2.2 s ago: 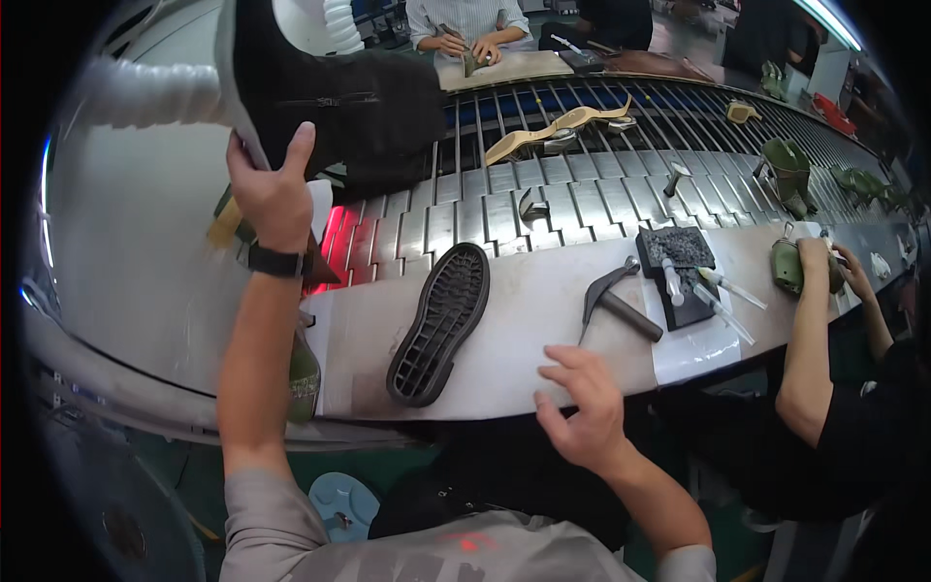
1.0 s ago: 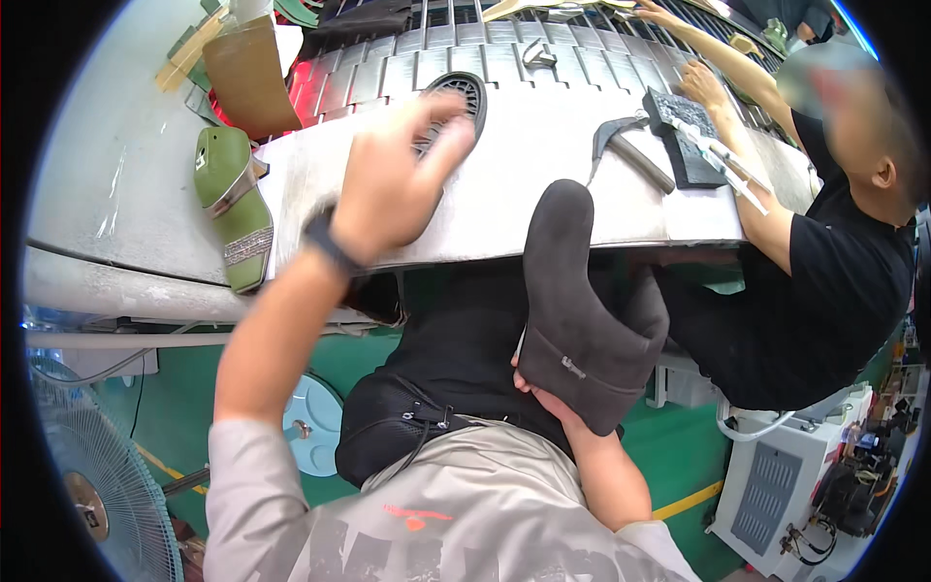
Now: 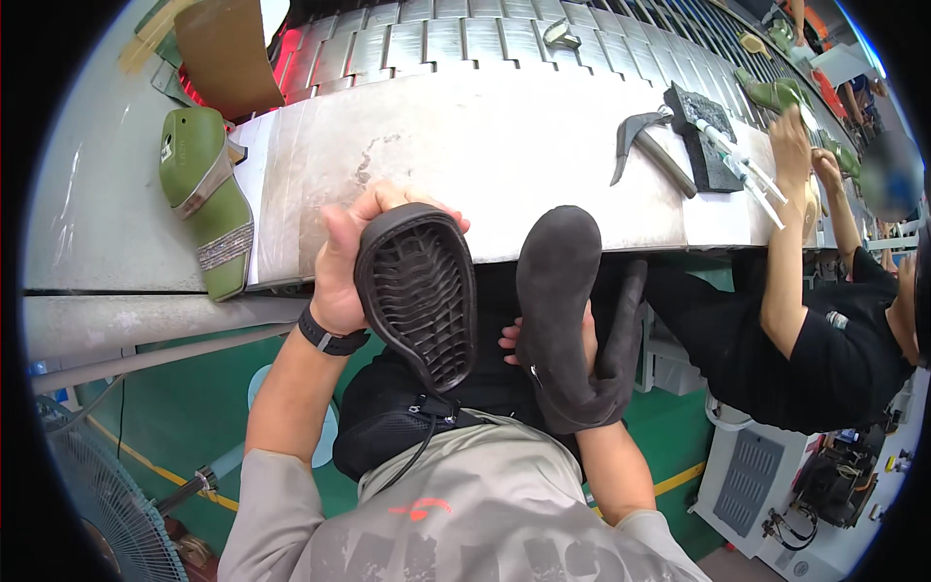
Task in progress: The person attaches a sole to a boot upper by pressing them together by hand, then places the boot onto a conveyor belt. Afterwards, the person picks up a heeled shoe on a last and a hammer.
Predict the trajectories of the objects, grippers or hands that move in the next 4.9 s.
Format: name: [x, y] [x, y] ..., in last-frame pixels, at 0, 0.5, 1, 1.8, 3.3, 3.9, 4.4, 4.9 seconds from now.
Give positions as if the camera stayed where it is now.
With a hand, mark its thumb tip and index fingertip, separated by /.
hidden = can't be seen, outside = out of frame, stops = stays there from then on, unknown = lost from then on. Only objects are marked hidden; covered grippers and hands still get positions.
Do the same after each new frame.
black suede boot upper: [570, 332] [541, 374] [515, 380] [501, 377] [536, 364] [543, 368] [587, 356] [588, 362]
black rubber sole: [419, 295] [413, 274] [413, 271] [440, 275] [497, 259] [517, 258] [549, 275] [548, 286]
left hand: [310, 202]/[414, 215] [258, 251]/[435, 159] [423, 421]/[484, 193] [450, 388]/[490, 205] [508, 314]/[525, 191] [509, 275]/[537, 204] [535, 313]/[554, 228] [531, 310]/[553, 241]
right hand: [584, 295]/[526, 306] [551, 333]/[476, 360] [528, 322]/[450, 337] [533, 321]/[456, 333] [510, 334]/[486, 330] [506, 343]/[490, 371] [534, 360]/[499, 381] [539, 367]/[507, 375]

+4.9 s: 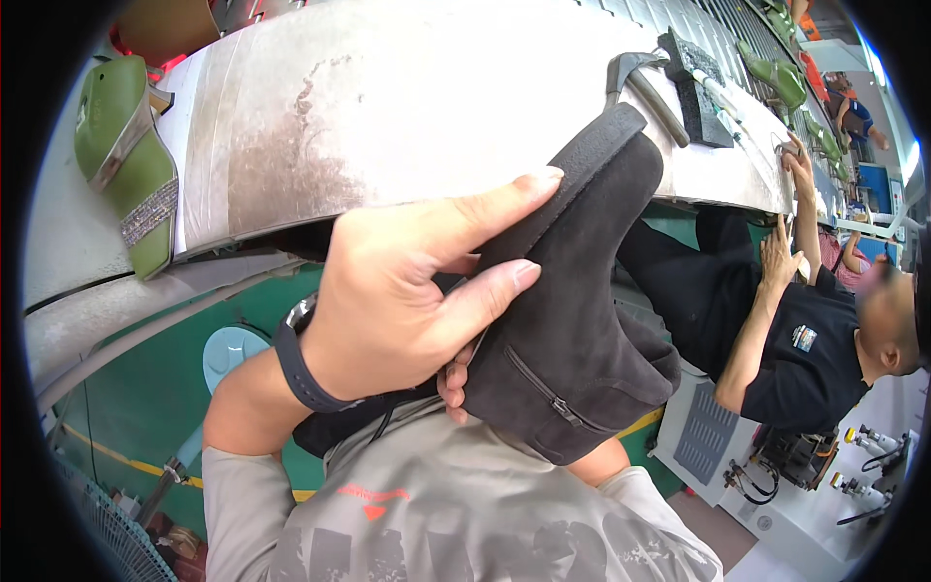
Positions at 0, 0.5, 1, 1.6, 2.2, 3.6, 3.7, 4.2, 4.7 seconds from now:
black suede boot upper: [570, 327] [563, 335] [566, 316] [451, 2] outside [452, 6] outside [432, 7] [431, 7]
black rubber sole: [524, 236] [520, 252] [540, 188] outside outside outside outside outside outside
left hand: [506, 267]/[539, 181] [504, 275]/[540, 191] [581, 338]/[553, 21] [523, 52]/outside [536, 59]/outside [490, 39]/outside [478, 27]/outside [478, 23]/outside [482, 25]/outside
right hand: [508, 327]/[470, 336] [512, 328]/[489, 306] [504, 337]/[510, 252] [481, 147]/[526, 88] unknown

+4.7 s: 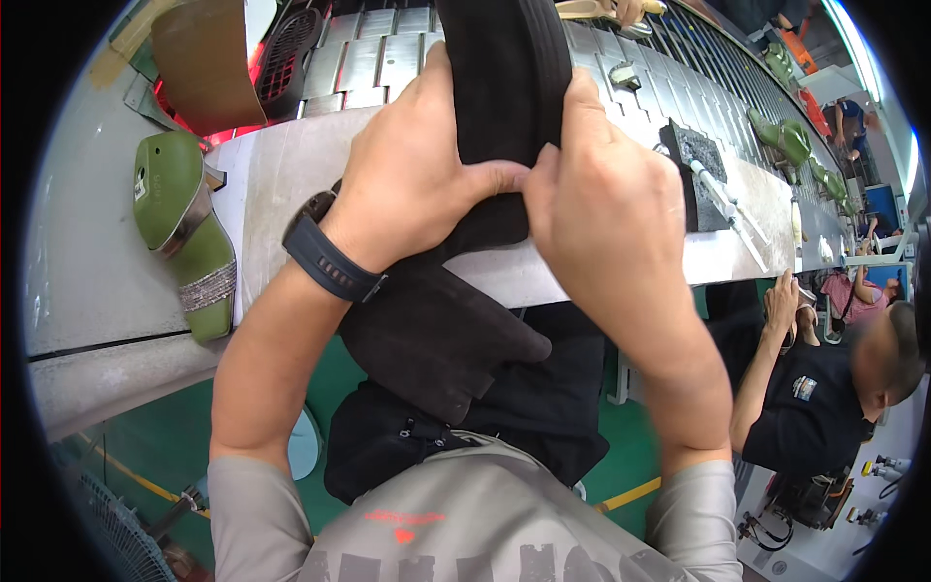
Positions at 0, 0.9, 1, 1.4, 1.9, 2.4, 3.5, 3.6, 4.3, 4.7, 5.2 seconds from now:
black suede boot upper: [483, 153] [499, 139] [495, 137] [501, 134] [507, 144] [500, 186] [373, 168] [376, 164] [427, 184] [399, 179] [425, 190]
black rubber sole: [550, 95] [576, 93] [572, 93] [577, 102] [599, 88] [586, 44] [501, 158] [501, 155] [541, 169] [530, 149] [552, 124]
left hand: [524, 167]/[473, 47] [530, 191]/[452, 49] [528, 191]/[450, 51] [520, 192]/[449, 54] [516, 215]/[457, 58] [504, 228]/[452, 72] [407, 81]/[375, 17] [403, 72]/[374, 14] [502, 156]/[467, 33] [473, 161]/[431, 36] [446, 157]/[425, 8]
right hand: [539, 132]/[562, 87] outside/[591, 60] outside/[588, 57] outside/[594, 54] outside/[576, 44] [439, 72]/[579, 63] [545, 166]/[490, 163] [540, 158]/[487, 153] [650, 19]/outside [644, 32]/[599, 1] [594, 5]/outside

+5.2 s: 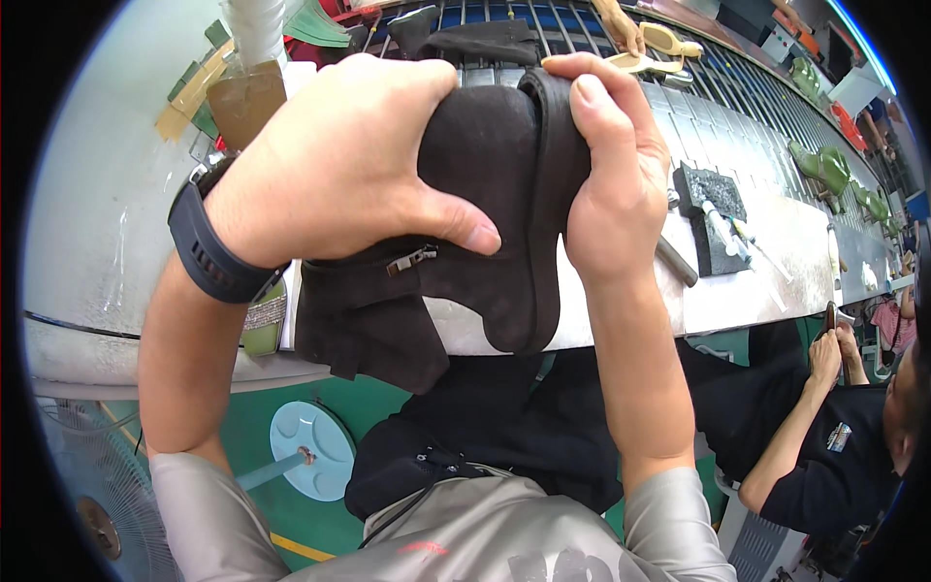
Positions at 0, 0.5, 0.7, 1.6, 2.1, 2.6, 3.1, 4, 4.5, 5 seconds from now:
black suede boot upper: [444, 262] [480, 237] [527, 257] [496, 487] [526, 453] [410, 250] [412, 255] [424, 254] [420, 256] [414, 254]
black rubber sole: [553, 196] [566, 218] [599, 240] [599, 487] [619, 465] [472, 289] [481, 307] [486, 297] [482, 292] [473, 287]
left hand: [466, 230]/[434, 97] [483, 283]/[431, 151] [478, 337]/[455, 196] [519, 543]/[534, 515] [519, 527]/[562, 485] [399, 358]/[395, 296] [471, 358]/[417, 292] [458, 368]/[412, 299] [445, 365]/[415, 311] [443, 365]/[408, 306]
right hand: [576, 75]/[548, 64] [594, 134]/[570, 97] [630, 197]/[607, 136] [615, 551]/[640, 530] [608, 563]/[667, 512] [489, 362]/[455, 311] [493, 328]/[463, 299] [512, 300]/[505, 251] [512, 307]/[507, 206] [500, 298]/[500, 204]

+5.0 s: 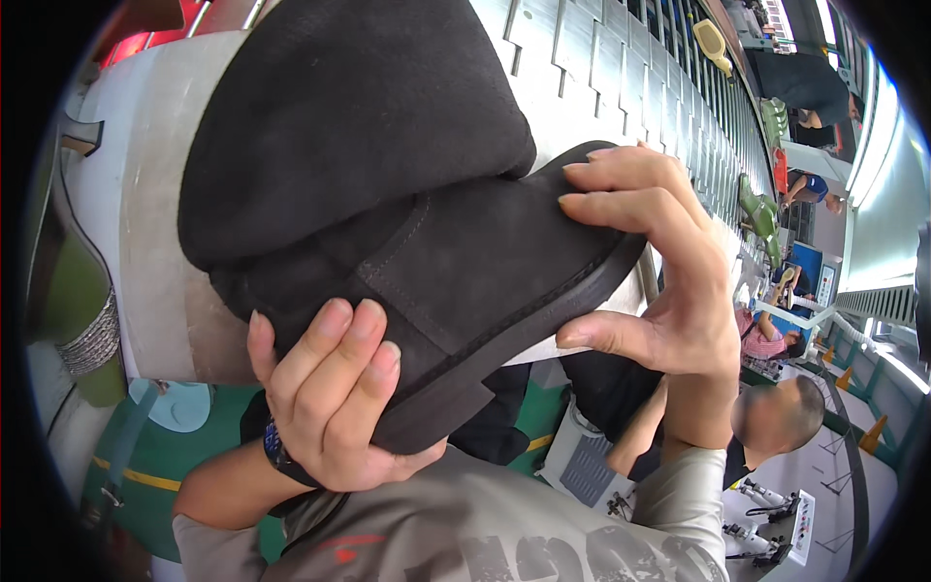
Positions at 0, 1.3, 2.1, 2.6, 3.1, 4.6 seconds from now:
black suede boot upper: [386, 226] [486, 215] [378, 207] [411, 284] [417, 287] hidden
black rubber sole: [516, 338] [579, 321] [490, 285] [504, 306] [532, 306] outside
left hand: [438, 424]/[383, 344] [533, 342]/[540, 163] [315, 324]/[299, 223] [522, 68]/[452, 71] [493, 85]/[490, 62] [792, 530]/[792, 552]
right hand: [557, 364]/[583, 201] [739, 162]/[617, 123] [602, 88]/[551, 128] [652, 131]/[578, 109] [562, 73]/[550, 79] [772, 514]/[812, 434]

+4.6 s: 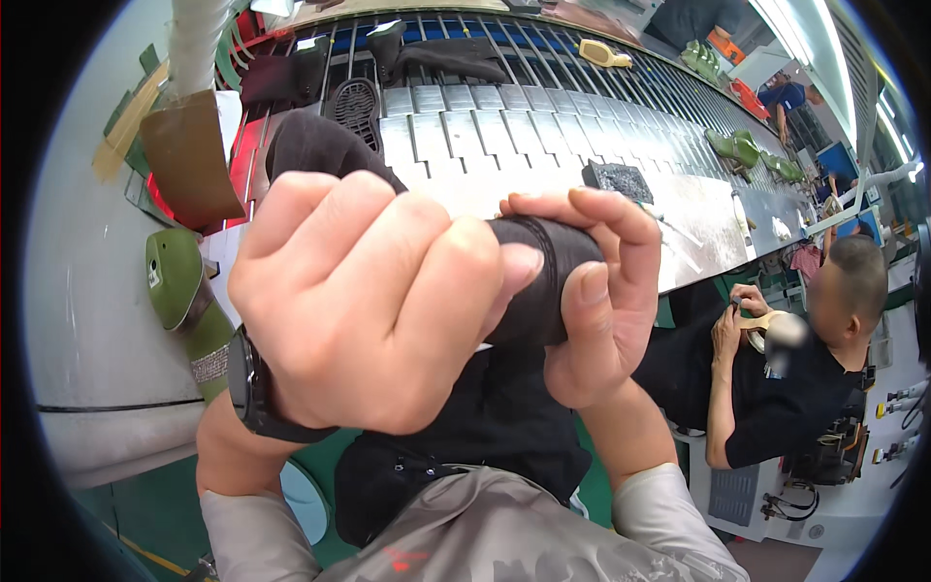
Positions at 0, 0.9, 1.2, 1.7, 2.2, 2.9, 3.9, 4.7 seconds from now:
black suede boot upper: [502, 291] [482, 376] [472, 367] [507, 343] [565, 48] [551, 98] stops
black rubber sole: [560, 276] [427, 283] [429, 299] [387, 346] [526, 92] [518, 118] hidden hidden
black rubber sole: [354, 113] [354, 113] [354, 113] [354, 113] [354, 113] [355, 116] [389, 247] [389, 247]
heeled sandal on green last: [185, 306] [185, 306] [185, 306] [185, 306] [185, 306] [185, 306] [185, 306] [248, 292]
left hand: [486, 233]/[456, 233] [426, 316]/[363, 211] [419, 340]/[412, 252] [393, 267]/[400, 255] [380, 328]/[370, 305] [381, 146]/[346, 116] [170, 343]/[121, 340] [221, 277]/[230, 258]
right hand: [585, 270]/[570, 196] [445, 440]/[450, 394] [433, 434]/[437, 393] [530, 391]/[507, 350] outside/[597, 3] [520, 236]/[532, 207] [531, 250]/[535, 223] [535, 238]/[538, 218]

